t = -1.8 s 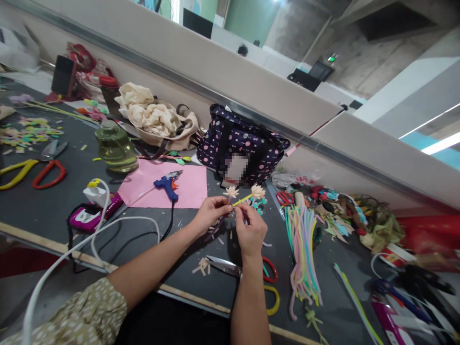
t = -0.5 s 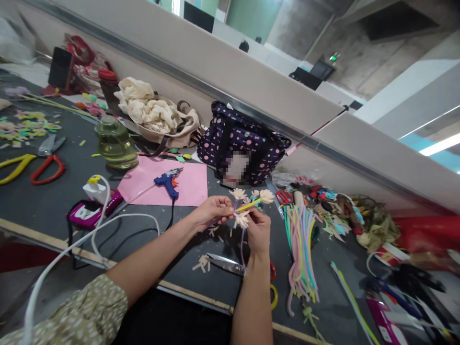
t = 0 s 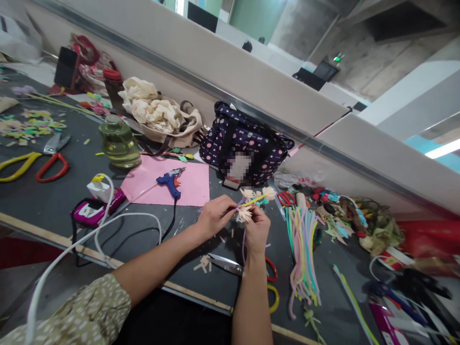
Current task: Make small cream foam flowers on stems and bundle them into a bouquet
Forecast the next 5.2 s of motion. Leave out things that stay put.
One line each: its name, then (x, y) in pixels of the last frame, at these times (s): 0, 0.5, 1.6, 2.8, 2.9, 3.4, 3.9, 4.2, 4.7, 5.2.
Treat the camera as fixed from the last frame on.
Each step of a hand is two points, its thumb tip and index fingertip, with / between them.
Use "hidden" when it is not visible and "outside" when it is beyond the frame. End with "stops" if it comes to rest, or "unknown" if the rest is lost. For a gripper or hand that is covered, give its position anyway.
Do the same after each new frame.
cream foam flower bouquet: (246, 205) (245, 202) (245, 207) (243, 198) (243, 199) (240, 197) (241, 197) (250, 198) (242, 196) (232, 187)
left hand: (238, 212)/(240, 210) (239, 209)/(237, 211) (237, 211)/(235, 211) (236, 204)/(233, 207) (236, 205)/(234, 208) (237, 206)/(235, 207) (238, 209)/(237, 210) (241, 214)/(241, 218) (241, 213)/(238, 211) (232, 198)/(231, 197)
right hand: (243, 211)/(243, 212) (243, 209)/(241, 210) (242, 210)/(239, 209) (238, 206)/(238, 208) (239, 205)/(238, 208) (253, 208)/(256, 194) (239, 204)/(237, 205) (246, 204)/(245, 208) (242, 203)/(240, 208) (230, 208)/(228, 207)

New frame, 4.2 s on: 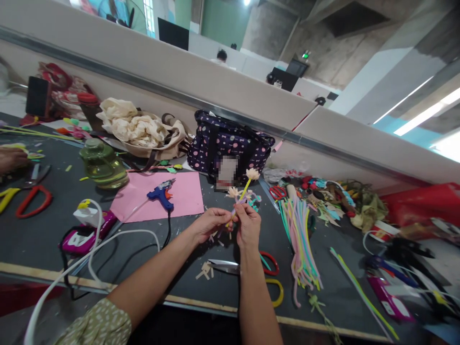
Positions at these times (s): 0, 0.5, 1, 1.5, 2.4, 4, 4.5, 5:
cream foam flower bouquet: (240, 199) (232, 199) (221, 191) (206, 183) stops
bundle of pastel pipe cleaners: (300, 238) (300, 238) (300, 238) (300, 238) (292, 212) (289, 231) stops
left hand: (233, 216)/(234, 220) (233, 215)/(230, 213) (222, 202)/(222, 201) (210, 190)/(210, 190) stops
right hand: (237, 205)/(237, 210) (232, 206)/(232, 210) (222, 212)/(220, 211) (270, 206)/(269, 206) (286, 210)/(288, 215) (293, 207)/(293, 210) (291, 211)/(294, 214) (288, 214)/(290, 215)

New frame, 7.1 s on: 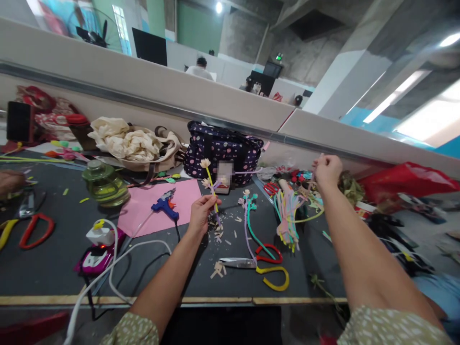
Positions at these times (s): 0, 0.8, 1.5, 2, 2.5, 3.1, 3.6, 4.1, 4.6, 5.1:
cream foam flower bouquet: (211, 186) (211, 187) (211, 187) (211, 187) (210, 187) (223, 196) (228, 196) (224, 197) (230, 200) (230, 201)
long lavender pipe cleaner: hidden (301, 201) (285, 197) (290, 190) (302, 176) (256, 202) (257, 202) (252, 212) (256, 217) (258, 222)
left hand: (216, 198)/(217, 198) (216, 198)/(216, 198) (216, 198)/(216, 199) (216, 197)/(216, 198) (215, 197)/(214, 198) (223, 203)/(223, 204) (226, 203)/(225, 208) (226, 204)/(225, 205) (230, 207)/(229, 210) (230, 207)/(227, 211)

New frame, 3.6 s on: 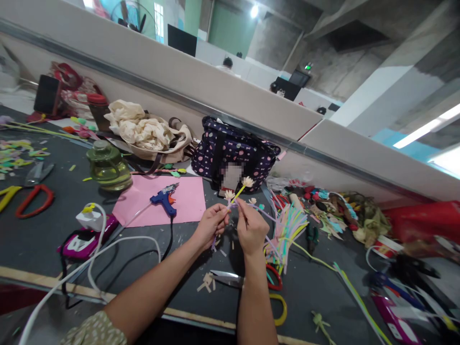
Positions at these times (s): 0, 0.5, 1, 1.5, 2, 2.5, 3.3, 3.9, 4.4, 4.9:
cream foam flower bouquet: (233, 201) (228, 202) (234, 206) (234, 207) (233, 207) (231, 207) (233, 205) (237, 211) (238, 207) (236, 206)
long lavender pipe cleaner: (264, 215) (257, 225) (260, 232) (262, 238) (262, 243) (260, 244) (267, 206) (262, 263) (177, 257) (196, 189)
left hand: (229, 209)/(227, 214) (229, 210)/(228, 211) (233, 215)/(230, 217) (233, 215)/(229, 217) (229, 212)/(227, 219) (227, 211)/(226, 217) (229, 212)/(225, 217) (229, 222)/(228, 223) (234, 217)/(233, 220) (233, 220)/(230, 220)
right hand: (241, 210)/(236, 200) (237, 216)/(234, 216) (237, 214)/(236, 215) (235, 214)/(234, 216) (232, 215)/(231, 216) (232, 215)/(229, 216) (233, 215)/(232, 213) (232, 222)/(232, 222) (237, 215)/(235, 214) (234, 217)/(234, 215)

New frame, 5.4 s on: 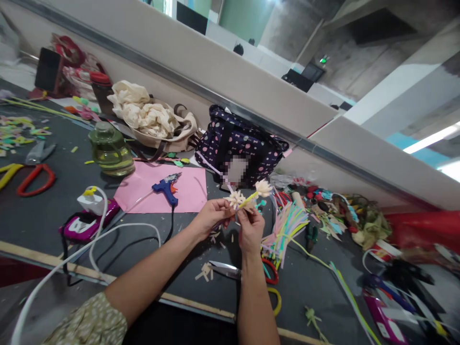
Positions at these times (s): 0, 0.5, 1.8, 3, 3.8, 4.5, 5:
cream foam flower bouquet: (243, 203) (242, 203) (238, 199) (225, 190) (234, 195) (240, 198) (238, 195)
long lavender pipe cleaner: (214, 171) (241, 182) (289, 236) (280, 231) (280, 227) (283, 255) (192, 169)
left hand: (237, 211)/(234, 213) (232, 216)/(234, 212) (236, 210)/(231, 211) (225, 199)/(223, 198) (231, 205)/(227, 207) (235, 211)/(233, 208) (231, 205)/(229, 205)

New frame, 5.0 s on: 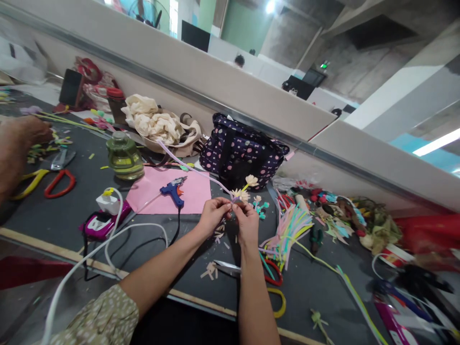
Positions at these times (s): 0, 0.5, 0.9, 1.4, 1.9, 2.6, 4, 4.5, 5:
cream foam flower bouquet: (241, 196) (239, 197) (247, 196) (245, 197) (249, 201) (249, 197) (249, 198) (250, 199) (255, 202)
long lavender pipe cleaner: (198, 172) (207, 182) (215, 176) (230, 172) (237, 182) (262, 250) (223, 177) (232, 174) (238, 178)
left hand: (234, 205)/(232, 206) (234, 209)/(231, 211) (237, 207)/(234, 205) (231, 205)/(234, 207) (239, 214)/(236, 216) (234, 209)/(238, 210) (234, 208)/(236, 211) (238, 207)/(237, 212) (243, 214)/(239, 212)
right hand: (235, 205)/(235, 206) (236, 207)/(236, 208) (240, 205)/(239, 203) (237, 206)/(236, 203) (240, 212)/(242, 209) (239, 206)/(238, 208) (239, 207)/(239, 206) (239, 209)/(239, 206) (243, 210)/(244, 211)

